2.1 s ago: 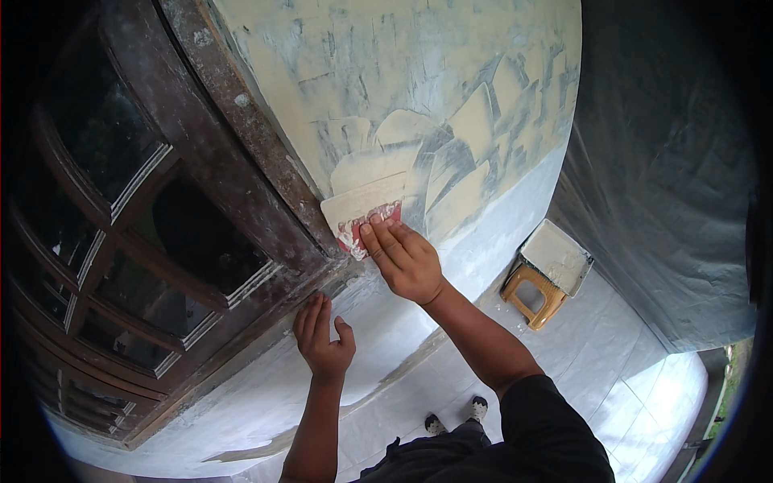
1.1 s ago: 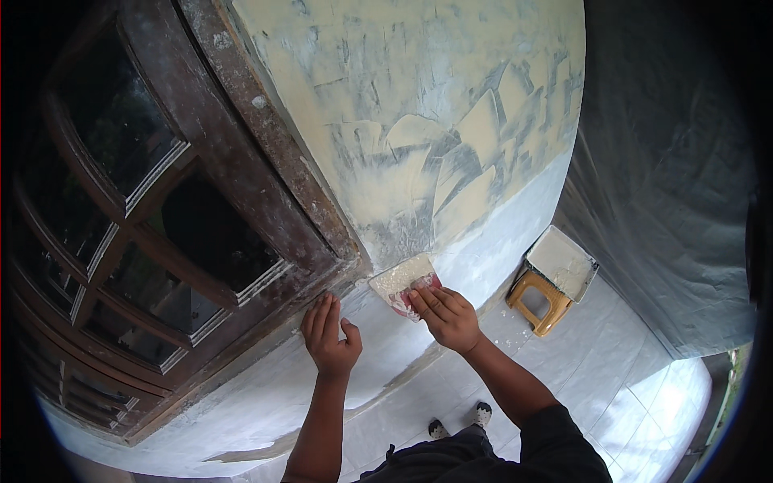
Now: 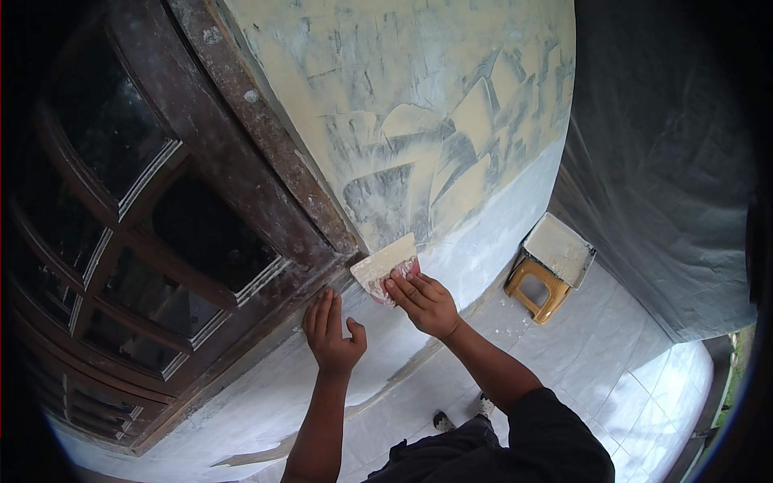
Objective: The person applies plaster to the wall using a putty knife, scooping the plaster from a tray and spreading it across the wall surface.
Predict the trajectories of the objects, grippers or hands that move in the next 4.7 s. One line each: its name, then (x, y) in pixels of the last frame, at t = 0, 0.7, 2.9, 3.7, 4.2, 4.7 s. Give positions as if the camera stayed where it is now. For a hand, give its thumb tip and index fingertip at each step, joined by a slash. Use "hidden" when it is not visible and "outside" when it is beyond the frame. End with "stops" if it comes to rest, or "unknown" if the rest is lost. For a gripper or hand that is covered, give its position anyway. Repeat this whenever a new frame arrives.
red plastic putty knife: (388, 267) (393, 300) (374, 318) (415, 300) (400, 280) (408, 294)
left hand: (345, 321)/(336, 295) (341, 322)/(332, 295) (338, 320)/(337, 292) (339, 323)/(338, 293) (330, 323)/(339, 296) (329, 320)/(339, 299)
right hand: (405, 297)/(393, 279) (411, 323)/(408, 300) (384, 345)/(377, 323) (432, 316)/(427, 306) (425, 306)/(415, 287) (426, 319)/(422, 303)

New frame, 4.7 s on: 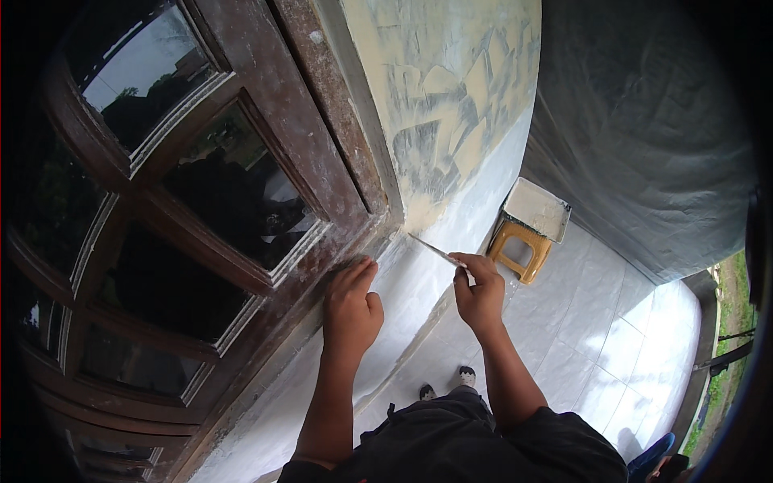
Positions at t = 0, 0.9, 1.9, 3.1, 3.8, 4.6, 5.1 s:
red plastic putty knife: (437, 251) (399, 278) (450, 257) (471, 209) (427, 214) (405, 315) (481, 297)
left hand: (364, 292)/(371, 267) (347, 293)/(363, 273) (350, 291)/(366, 276) (344, 292)/(362, 278) (344, 289)/(362, 278) (345, 292)/(361, 289) (431, 312)/(433, 298)
right hand: (458, 272)/(453, 256) (410, 303)/(407, 280) (468, 270)/(464, 255) (466, 242)/(472, 225) (425, 255)/(431, 233) (417, 335)/(417, 316) (496, 313)/(489, 306)

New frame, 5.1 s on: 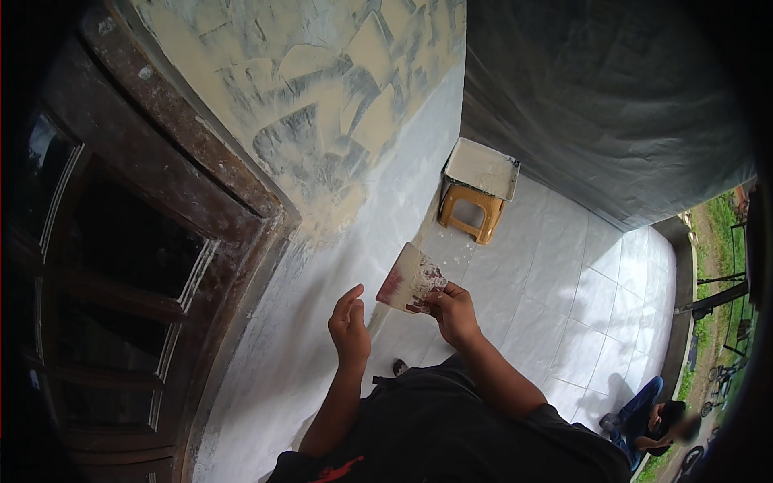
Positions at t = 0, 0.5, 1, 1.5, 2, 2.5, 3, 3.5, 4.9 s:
red plastic putty knife: (411, 280) (493, 233) (515, 201) (510, 159) (511, 153) (490, 194) (492, 200) (492, 201) (494, 178)
left hand: (358, 303)/(359, 288) (424, 266)/(427, 265) (440, 215)/(443, 218) (451, 172)/(454, 176) (478, 187)/(476, 195) (474, 205)/(481, 216) (476, 208)/(485, 217) stops
right hand: (430, 295)/(422, 287) (511, 240)/(502, 235) (531, 208)/(523, 203) (525, 162)/(518, 162) (517, 150)/(514, 150) (494, 188)/(493, 187) (494, 193)/(494, 192) (494, 195)/(493, 196) (499, 174)/(495, 173)

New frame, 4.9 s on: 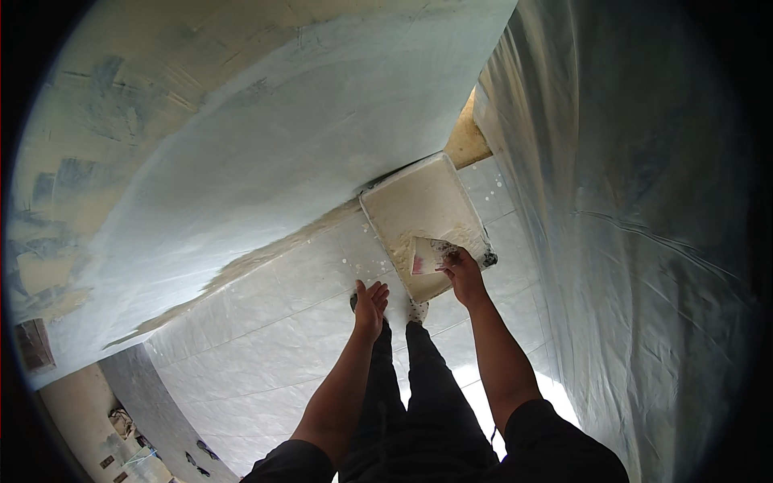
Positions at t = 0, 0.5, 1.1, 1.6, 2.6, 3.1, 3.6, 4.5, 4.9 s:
red plastic putty knife: (432, 256) (435, 258) (457, 240) (463, 213) outside outside outside outside (446, 7)
right hand: (445, 257)/(444, 250) (453, 260)/(453, 250) (471, 254)/(471, 238) (476, 241)/(477, 223) (454, 68)/(486, 29) (487, 35)/(507, 8) (445, 3)/outside (501, 16)/outside (427, 81)/(462, 31)

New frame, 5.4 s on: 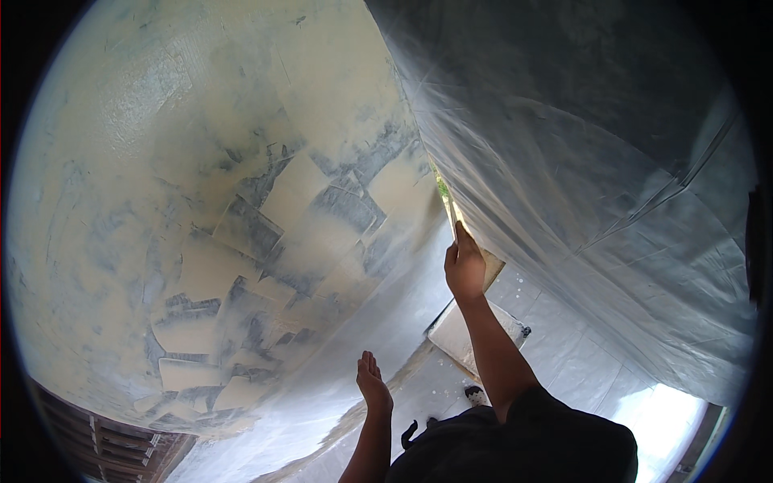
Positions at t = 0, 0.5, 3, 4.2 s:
red plastic putty knife: (453, 216) (451, 205) (365, 265) (361, 322)
right hand: (452, 246)/(459, 224) (449, 231)/(455, 212) (369, 306)/(369, 279) (380, 346)/(378, 324)

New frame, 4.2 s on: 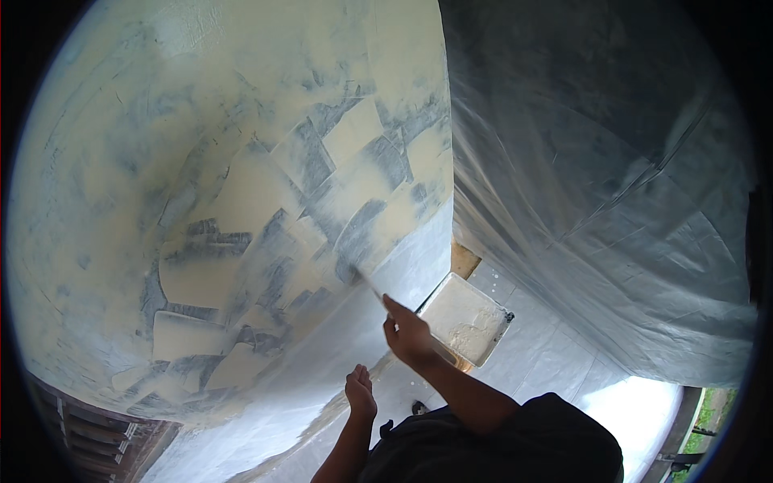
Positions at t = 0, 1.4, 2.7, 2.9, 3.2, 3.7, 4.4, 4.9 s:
red plastic putty knife: (372, 289) (434, 291) (468, 182) (475, 172) (408, 145) (417, 132) (363, 196) (343, 220)
left hand: (353, 372)/(360, 364) (353, 357)/(360, 346) (376, 335)/(378, 328) (376, 334)/(378, 326) (367, 337)/(373, 329) (359, 296)/(358, 275) (316, 330)/(325, 312) (329, 353)/(343, 332)
right hand: (391, 314)/(390, 290) (442, 306)/(441, 302) (488, 185)/(481, 181) (486, 183)/(484, 174) (408, 184)/(413, 159) (414, 175)/(418, 149) (393, 234)/(387, 203) (359, 262)/(354, 227)

